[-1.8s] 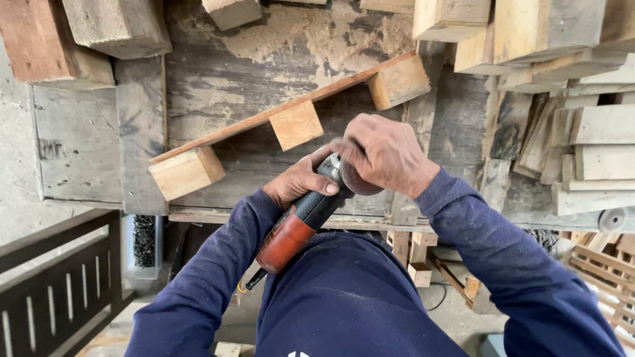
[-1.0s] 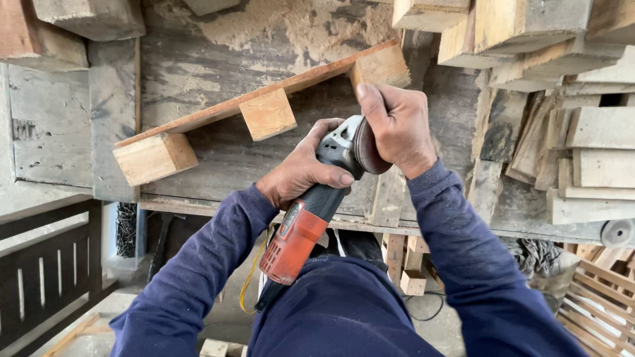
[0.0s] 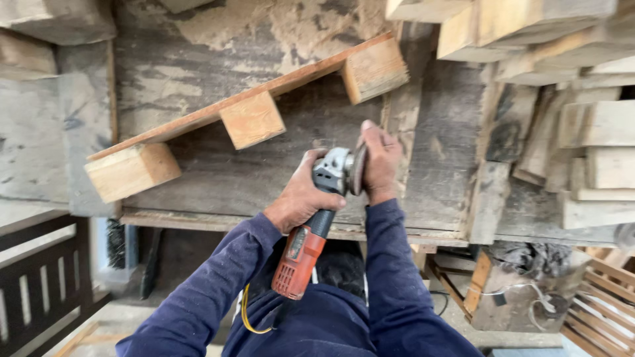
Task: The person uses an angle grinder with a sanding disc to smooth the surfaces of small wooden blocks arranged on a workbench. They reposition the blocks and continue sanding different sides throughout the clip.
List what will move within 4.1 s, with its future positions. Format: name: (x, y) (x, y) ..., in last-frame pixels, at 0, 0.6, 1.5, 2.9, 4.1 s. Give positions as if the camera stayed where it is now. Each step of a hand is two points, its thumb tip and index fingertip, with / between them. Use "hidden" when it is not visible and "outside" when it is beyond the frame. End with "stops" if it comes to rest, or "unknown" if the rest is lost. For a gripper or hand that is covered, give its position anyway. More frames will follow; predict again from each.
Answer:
orange and grey angle grinder: (319, 216) (337, 190) (307, 140) (229, 195) (190, 200)
left hand: (340, 204)/(330, 155) (333, 177)/(330, 125) (295, 244)/(290, 215) (236, 194)/(241, 185) (191, 186)/(201, 178)
right hand: (367, 127)/(360, 141) (373, 206)/(321, 220) (284, 170)/(304, 155) (241, 247)/(244, 181) (194, 246)/(205, 178)

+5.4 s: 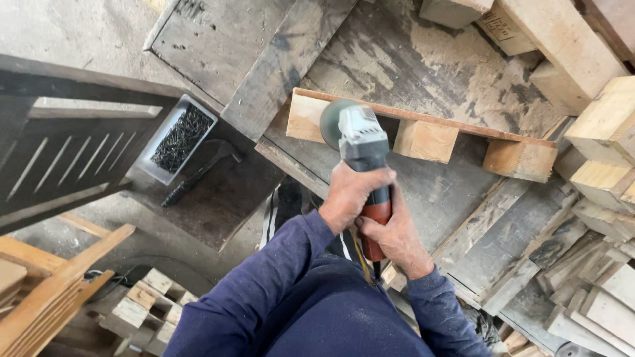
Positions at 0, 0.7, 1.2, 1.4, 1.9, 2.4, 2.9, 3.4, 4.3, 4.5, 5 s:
orange and grey angle grinder: (369, 174) (368, 195) (370, 211) (372, 200) (366, 204) (377, 175) (366, 190) (364, 205) (334, 196) (345, 199) (380, 206)
left hand: (387, 174)/(380, 168) (397, 196)/(371, 179) (395, 220)/(375, 201) (395, 216)/(375, 196) (392, 207)/(374, 187) (399, 183)/(379, 166) (389, 198)/(372, 179) (387, 217)/(376, 198) (352, 201)/(345, 187) (363, 205)/(356, 190) (399, 215)/(391, 198)
right hand: (361, 220)/(377, 180) (366, 238)/(371, 199) (366, 259)/(374, 224) (366, 253)/(375, 217) (363, 246)/(371, 206) (374, 226)/(378, 189) (360, 237)/(369, 201) (355, 254)/(378, 206) (332, 245)/(352, 187) (342, 248)/(362, 192) (369, 257)/(392, 210)

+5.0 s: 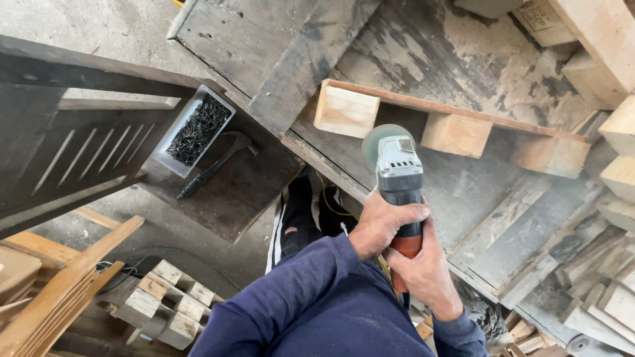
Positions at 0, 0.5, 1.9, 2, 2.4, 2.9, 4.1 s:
orange and grey angle grinder: (402, 198) (354, 174) (393, 173) (386, 167) (382, 165) (455, 190) (493, 187)
left hand: (423, 209)/(414, 190) (375, 176)/(370, 167) (414, 179)/(406, 167) (408, 173)/(402, 163) (404, 166)/(398, 158) (477, 195)/(468, 185) (514, 192)/(502, 184)
right hand: (388, 248)/(413, 203) (350, 227)/(380, 166) (377, 223)/(416, 171) (372, 219)/(411, 162) (373, 213)/(409, 155) (439, 236)/(479, 189) (483, 233)/(519, 185)

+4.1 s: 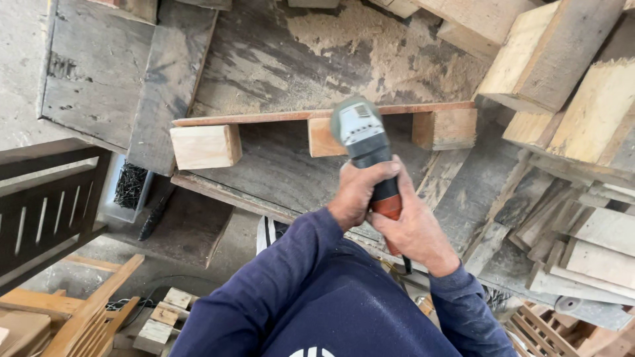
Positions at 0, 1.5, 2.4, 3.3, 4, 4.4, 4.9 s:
orange and grey angle grinder: (375, 167) (328, 163) (403, 149) (392, 147) (392, 165) (364, 173) (387, 181)
left hand: (393, 166)/(389, 159) (343, 159)/(344, 152) (422, 157)/(413, 152) (407, 161)/(397, 148) (412, 174)/(399, 159) (386, 179)/(376, 167) (409, 186)/(398, 174)
right hand: (373, 216)/(400, 157) (329, 210)/(352, 148) (381, 186)/(410, 156) (373, 189)/(407, 151) (374, 207)/(409, 167) (355, 217)/(381, 170) (370, 224)/(396, 182)

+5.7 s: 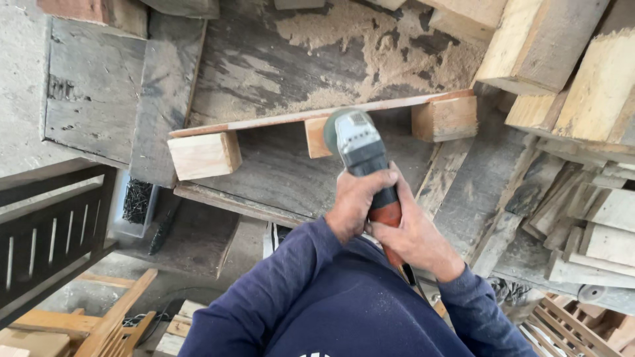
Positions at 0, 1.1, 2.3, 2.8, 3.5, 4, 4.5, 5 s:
orange and grey angle grinder: (371, 176) (359, 178) (377, 206) (386, 188) (380, 197) (353, 196) (398, 200) (382, 168)
left hand: (391, 177)/(388, 169) (380, 186)/(379, 177) (395, 201)/(393, 191) (406, 198)/(402, 189) (400, 198)/(396, 190) (372, 203)/(367, 191) (419, 208)/(413, 195) (403, 171)/(399, 163)
right hand: (373, 227)/(397, 165) (364, 235)/(388, 173) (376, 249)/(401, 187) (382, 244)/(407, 186) (377, 243)/(402, 183) (361, 247)/(378, 187) (392, 248)/(416, 203) (381, 220)/(409, 160)

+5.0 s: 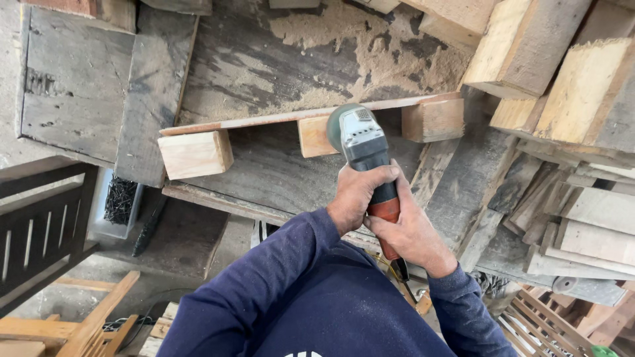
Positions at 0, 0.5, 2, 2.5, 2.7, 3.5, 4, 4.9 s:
orange and grey angle grinder: (372, 171) (343, 165) (217, 125) (326, 153) (347, 154) (404, 205) (408, 207) (395, 181)
wooden plank with three attached blocks: (319, 129) (319, 129) (319, 129) (319, 129) (319, 129) (301, 114) (298, 115) (313, 111)
left hand: (392, 174)/(388, 166) (362, 160)/(359, 154) (231, 120)/(233, 111) (343, 166)/(341, 152) (362, 170)/(359, 153) (307, 143)/(307, 86) (334, 168)/(325, 101) (417, 182)/(413, 175)
right hand: (371, 223)/(398, 164) (346, 214)/(364, 148) (237, 179)/(232, 105) (304, 204)/(351, 150) (322, 204)/(370, 155) (374, 234)/(416, 201) (381, 237)/(425, 203) (375, 215)/(410, 181)

